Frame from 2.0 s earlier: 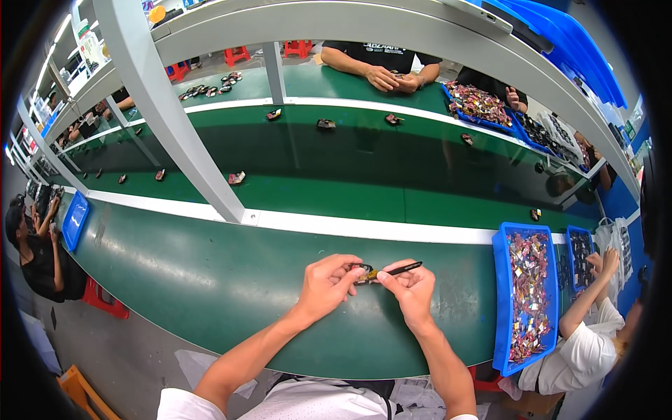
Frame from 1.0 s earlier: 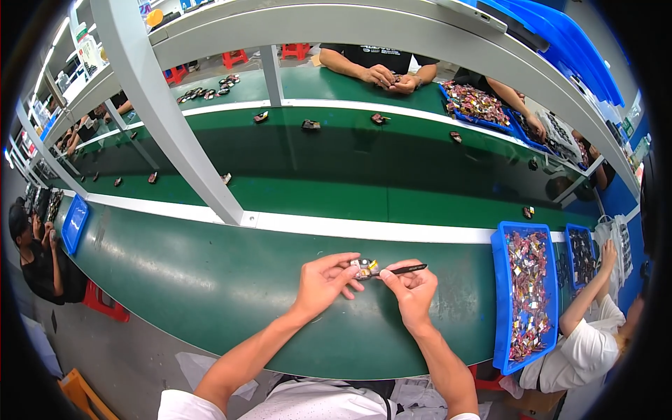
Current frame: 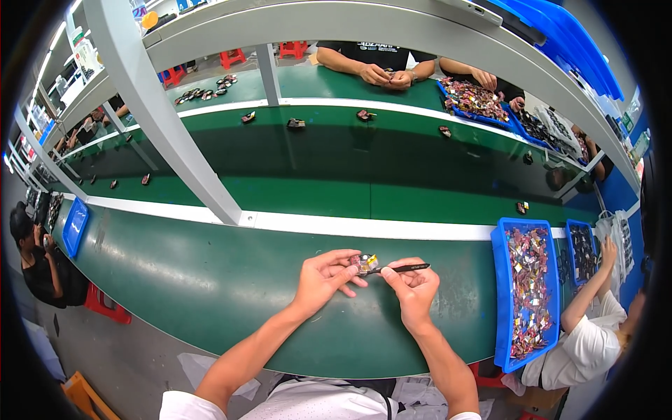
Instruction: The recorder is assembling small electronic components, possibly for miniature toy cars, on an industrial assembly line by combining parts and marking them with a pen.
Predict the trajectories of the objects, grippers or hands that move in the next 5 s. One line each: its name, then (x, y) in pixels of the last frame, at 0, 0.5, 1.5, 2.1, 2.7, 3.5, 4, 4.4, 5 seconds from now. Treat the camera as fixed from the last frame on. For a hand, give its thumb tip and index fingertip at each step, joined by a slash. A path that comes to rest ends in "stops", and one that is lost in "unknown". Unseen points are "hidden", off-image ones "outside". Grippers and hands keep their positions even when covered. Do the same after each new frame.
black tweezers: (404, 269) (401, 276) (389, 287) (388, 285) (380, 289) (376, 291) (367, 296) (369, 299) (385, 293)
small black circuit module with battery: (363, 265) (366, 267) (361, 271) (360, 270) (355, 276) (354, 276) (351, 276) (353, 278) (361, 274)
left hand: (354, 267)/(359, 251) (356, 270)/(361, 255) (350, 271)/(358, 256) (346, 268)/(354, 255) (346, 268)/(353, 263) (343, 266)/(351, 260) (340, 266)/(347, 263) (348, 275)/(349, 268) (356, 273)/(356, 265)
right hand: (386, 269)/(392, 264) (380, 275)/(386, 273) (371, 282)/(377, 280) (370, 281)/(376, 279) (361, 285)/(366, 282) (359, 287)/(363, 283) (353, 290)/(355, 292) (357, 290)/(355, 291) (365, 286)/(368, 286)

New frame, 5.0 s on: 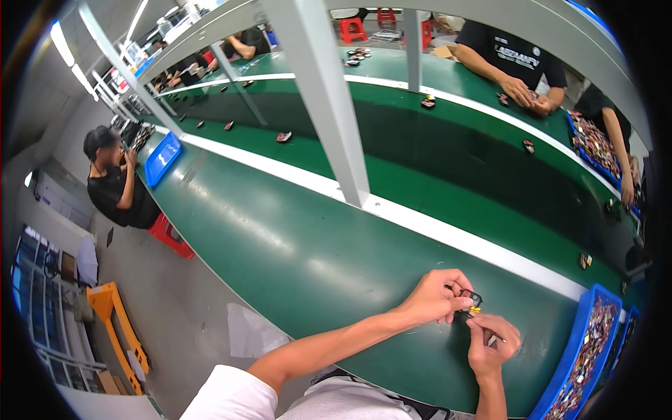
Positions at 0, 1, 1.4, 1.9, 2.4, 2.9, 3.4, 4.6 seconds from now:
black tweezers: (488, 332) (502, 322) (500, 326) (493, 328) (493, 329) (491, 330) (492, 323) (495, 309)
small black circuit module with battery: (470, 303) (468, 305) (470, 304) (478, 304) (477, 303) (478, 302) (475, 287) (462, 182)
left hand: (467, 301)/(468, 293) (481, 292)/(477, 290) (480, 293)/(477, 290) (479, 296)/(477, 291) (478, 297)/(477, 292) (476, 297)/(475, 294) (465, 277)/(466, 272) (435, 166)/(430, 164)
right hand: (472, 319)/(477, 321) (489, 313)/(492, 315) (482, 316)/(488, 317) (477, 318)/(484, 319) (476, 318)/(484, 319) (476, 319)/(484, 318) (483, 318)/(492, 317) (485, 303)/(492, 302)

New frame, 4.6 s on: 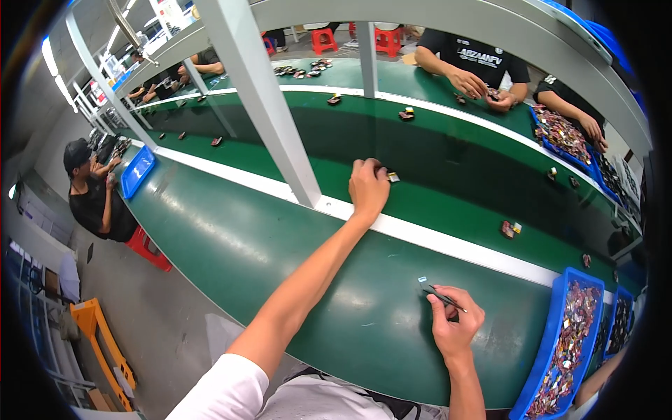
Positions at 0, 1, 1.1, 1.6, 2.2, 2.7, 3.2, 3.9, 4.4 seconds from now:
black tweezers: (445, 299) (437, 299) (440, 299) (452, 293) (461, 298) (462, 298) (458, 299) (461, 297) (460, 307)
small black circuit module with battery: (386, 175) (360, 164) stops
small black circuit module with battery: (510, 229) (500, 226) (497, 223) (409, 265) (420, 268) (432, 283) stops
left hand: (381, 167)/(376, 165) (491, 220)/(484, 214) (485, 214)/(477, 212) (410, 253)/(409, 257) (417, 268)/(418, 264) (419, 282)/(423, 275) (424, 286)/(426, 279) (422, 287)/(426, 279) (421, 282)/(427, 281)

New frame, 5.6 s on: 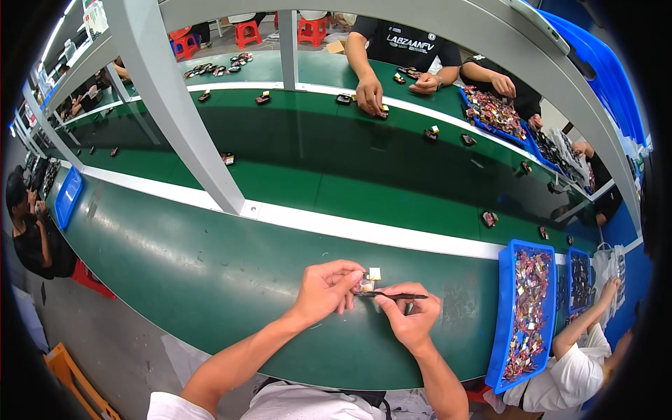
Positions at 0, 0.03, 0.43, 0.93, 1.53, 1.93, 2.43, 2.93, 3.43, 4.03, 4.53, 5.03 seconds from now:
black tweezers: (399, 296) (399, 296) (395, 302) (395, 305) (388, 306) (384, 292) (378, 292) (387, 294) (384, 295) (416, 281) (408, 294) (402, 295)
small black circuit module with battery: (368, 283) (367, 284) (368, 283) (370, 285) (366, 283) (329, 226) (300, 199) (275, 175) stops
small black circuit module with battery: (489, 218) (489, 218) (489, 218) (489, 218) (489, 218) (489, 218) (489, 218) (514, 232) (540, 281) (375, 313) (365, 288) (370, 289)
left hand: (357, 274)/(364, 272) (357, 274)/(364, 272) (358, 274)/(365, 273) (366, 285)/(366, 274) (361, 278)/(360, 270) (324, 225)/(321, 218) (351, 168)/(344, 166) (450, 208)/(439, 202) (414, 221)/(407, 224) (356, 267)/(354, 269) (363, 278)/(363, 274) (366, 281)/(366, 277)
right hand: (380, 296)/(388, 293) (379, 296)/(387, 293) (376, 299)/(384, 299) (377, 299)/(383, 301) (373, 299)/(377, 300) (373, 288)/(380, 287) (373, 286)/(380, 285) (378, 287)/(384, 286) (374, 291)/(382, 291) (397, 285)/(406, 281) (389, 293)/(397, 290) (386, 293)/(395, 289)

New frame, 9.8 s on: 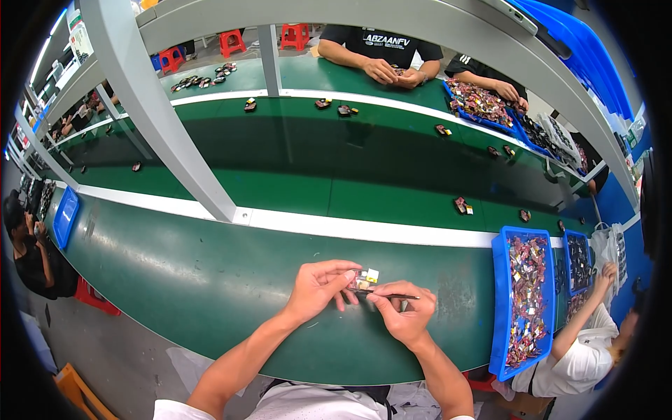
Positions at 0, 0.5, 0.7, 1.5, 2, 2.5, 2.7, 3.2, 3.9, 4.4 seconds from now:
black tweezers: (393, 296) (379, 309) (378, 309) (376, 289) (366, 294) (373, 287) (385, 279) (392, 276) stops
small black circuit module with battery: (362, 281) (357, 284) (357, 285) (305, 177) (279, 176) stops
small black circuit module with battery: (462, 206) (462, 206) (462, 206) (462, 206) (462, 206) (480, 223) (451, 288) (328, 288) (361, 288) (366, 287)
left hand: (351, 273)/(360, 267) (355, 280)/(356, 271) (354, 282)/(355, 274) (302, 175)/(300, 171) (426, 188)/(422, 186) (411, 197)/(405, 198) (368, 229)/(365, 229) (342, 263)/(342, 260) (352, 274)/(352, 270) (353, 276)/(354, 273)
right hand: (373, 294)/(379, 292) (365, 298)/(364, 302) (365, 299)/(363, 302) (366, 282)/(373, 281) (359, 291)/(363, 290) (361, 288)/(369, 288) (370, 284)/(376, 278) (377, 280)/(384, 275) stops

